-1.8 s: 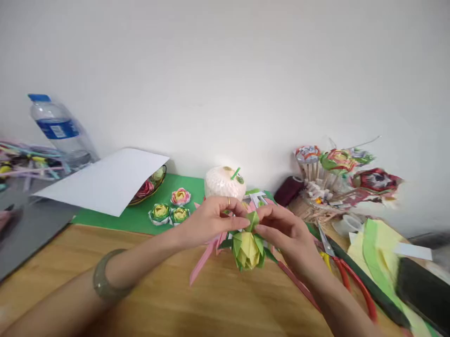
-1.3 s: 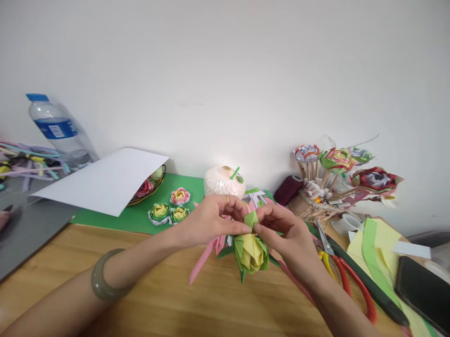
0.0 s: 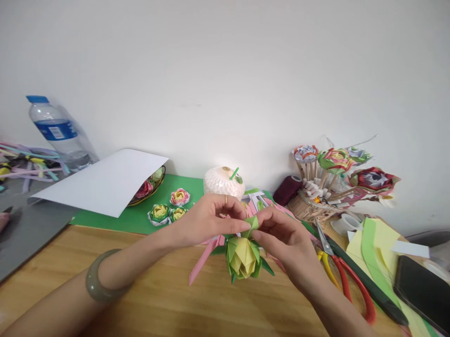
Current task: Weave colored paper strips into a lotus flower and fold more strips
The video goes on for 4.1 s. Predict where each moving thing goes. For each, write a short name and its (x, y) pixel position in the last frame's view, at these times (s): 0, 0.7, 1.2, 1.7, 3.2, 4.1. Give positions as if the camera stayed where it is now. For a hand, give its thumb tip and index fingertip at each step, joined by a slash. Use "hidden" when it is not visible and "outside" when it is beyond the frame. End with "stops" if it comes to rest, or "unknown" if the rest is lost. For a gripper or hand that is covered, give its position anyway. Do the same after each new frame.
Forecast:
yellow and green paper lotus flower: (243, 253) (242, 245) (239, 240) (239, 214) (236, 229) (241, 234)
left hand: (251, 228)/(244, 226) (241, 223)/(245, 229) (248, 218)/(247, 218) (242, 204)/(246, 205) (246, 209)/(247, 215) (246, 214)/(245, 223)
right hand: (250, 230)/(253, 232) (255, 228)/(256, 233) (256, 228)/(253, 233) (259, 219)/(258, 228) (247, 230)/(239, 222) (244, 228)/(241, 234)

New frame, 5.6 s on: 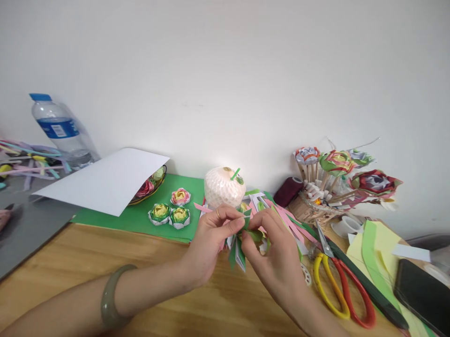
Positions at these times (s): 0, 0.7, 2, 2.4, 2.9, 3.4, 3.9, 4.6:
yellow and green paper lotus flower: (243, 239) (240, 229) (248, 227) (250, 226) (250, 238) (247, 245) stops
left hand: (247, 220)/(245, 228) (244, 207)/(243, 209) (246, 215)/(255, 212) (245, 217)/(257, 214) (249, 222)/(247, 222) (249, 228)/(244, 227) (250, 228)/(245, 221) (243, 226)/(242, 226)
right hand: (249, 231)/(252, 239) (266, 215)/(255, 231) (259, 218)/(254, 212) (260, 217)/(259, 218) (255, 219)/(261, 227) (249, 227)/(253, 228) (251, 226)/(253, 226) (252, 225)/(256, 234)

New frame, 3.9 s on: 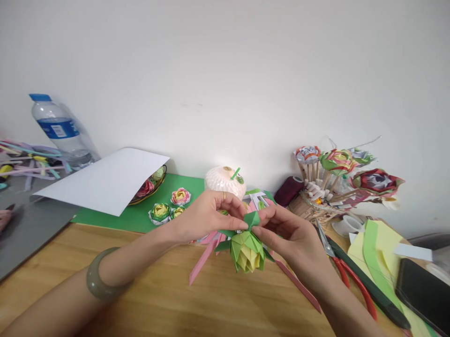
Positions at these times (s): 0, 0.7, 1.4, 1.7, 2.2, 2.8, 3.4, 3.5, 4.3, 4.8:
yellow and green paper lotus flower: (247, 245) (245, 245) (242, 240) (241, 241) (242, 236) (239, 216) (242, 220) stops
left hand: (250, 228)/(245, 221) (243, 225)/(242, 225) (237, 222)/(244, 226) (237, 222)/(244, 226) (235, 221)/(242, 225) (240, 201)/(245, 205) (241, 205)/(240, 210) (240, 204)/(237, 211) stops
right hand: (251, 225)/(254, 226) (252, 225)/(256, 233) (255, 227)/(249, 235) (252, 227)/(245, 231) (257, 225)/(250, 227) (264, 211)/(263, 220) (247, 217)/(247, 235) (246, 219)/(248, 238) (245, 224)/(253, 243) (248, 227)/(256, 245)

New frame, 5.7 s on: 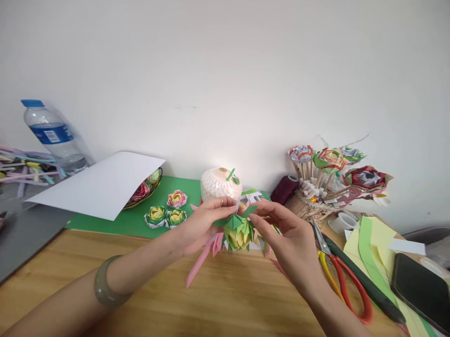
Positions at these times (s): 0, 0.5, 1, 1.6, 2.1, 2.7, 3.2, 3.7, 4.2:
yellow and green paper lotus flower: (239, 229) (239, 227) (239, 228) (237, 237) (241, 248) (238, 244) (235, 243) stops
left hand: (241, 206)/(242, 210) (243, 218)/(245, 210) (241, 219)/(241, 215) (243, 229)/(239, 227) (242, 228)/(236, 228) (242, 224)/(238, 221) (241, 222)/(237, 221) (233, 223)/(234, 227) (230, 221)/(235, 225)
right hand: (252, 215)/(249, 211) (252, 220)/(246, 212) (253, 221)/(248, 219) (248, 230)/(244, 234) (243, 224)/(244, 226) (243, 224)/(250, 226) (244, 225)/(251, 228) (244, 229)/(241, 231) (251, 228)/(244, 228)

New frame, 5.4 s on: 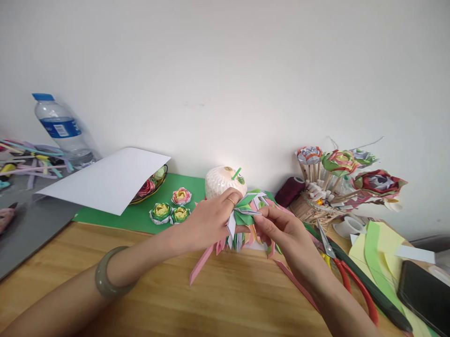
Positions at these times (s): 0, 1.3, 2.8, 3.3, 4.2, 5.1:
yellow and green paper lotus flower: (243, 214) (242, 220) (248, 232) (249, 230) (240, 248) (244, 252)
left hand: (239, 223)/(247, 206) (246, 200)/(253, 201) (244, 218)/(253, 213) (249, 217)/(251, 214) (249, 224)/(248, 222) (244, 231)/(242, 228)
right hand: (254, 214)/(260, 233) (259, 212)/(271, 238) (255, 221)/(250, 214) (258, 221)/(254, 215) (252, 231)/(257, 232) (250, 231)/(255, 236)

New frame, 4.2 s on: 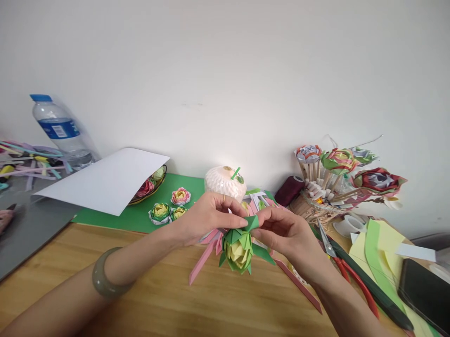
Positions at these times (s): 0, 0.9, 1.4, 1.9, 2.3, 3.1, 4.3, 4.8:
yellow and green paper lotus flower: (239, 247) (244, 252) (243, 257) (241, 250) (243, 248) (244, 222) stops
left hand: (248, 223)/(247, 221) (243, 230)/(241, 227) (249, 229)/(247, 229) (238, 224)/(238, 230) (237, 222)/(237, 230) (266, 243)/(268, 204) (252, 230)/(248, 215) (253, 218)/(263, 211)
right hand: (251, 230)/(256, 231) (249, 230)/(254, 235) (251, 231)/(258, 237) (248, 226)/(250, 234) (255, 226)/(251, 234) (272, 215)/(268, 216) (260, 221)/(264, 243) (255, 221)/(258, 239)

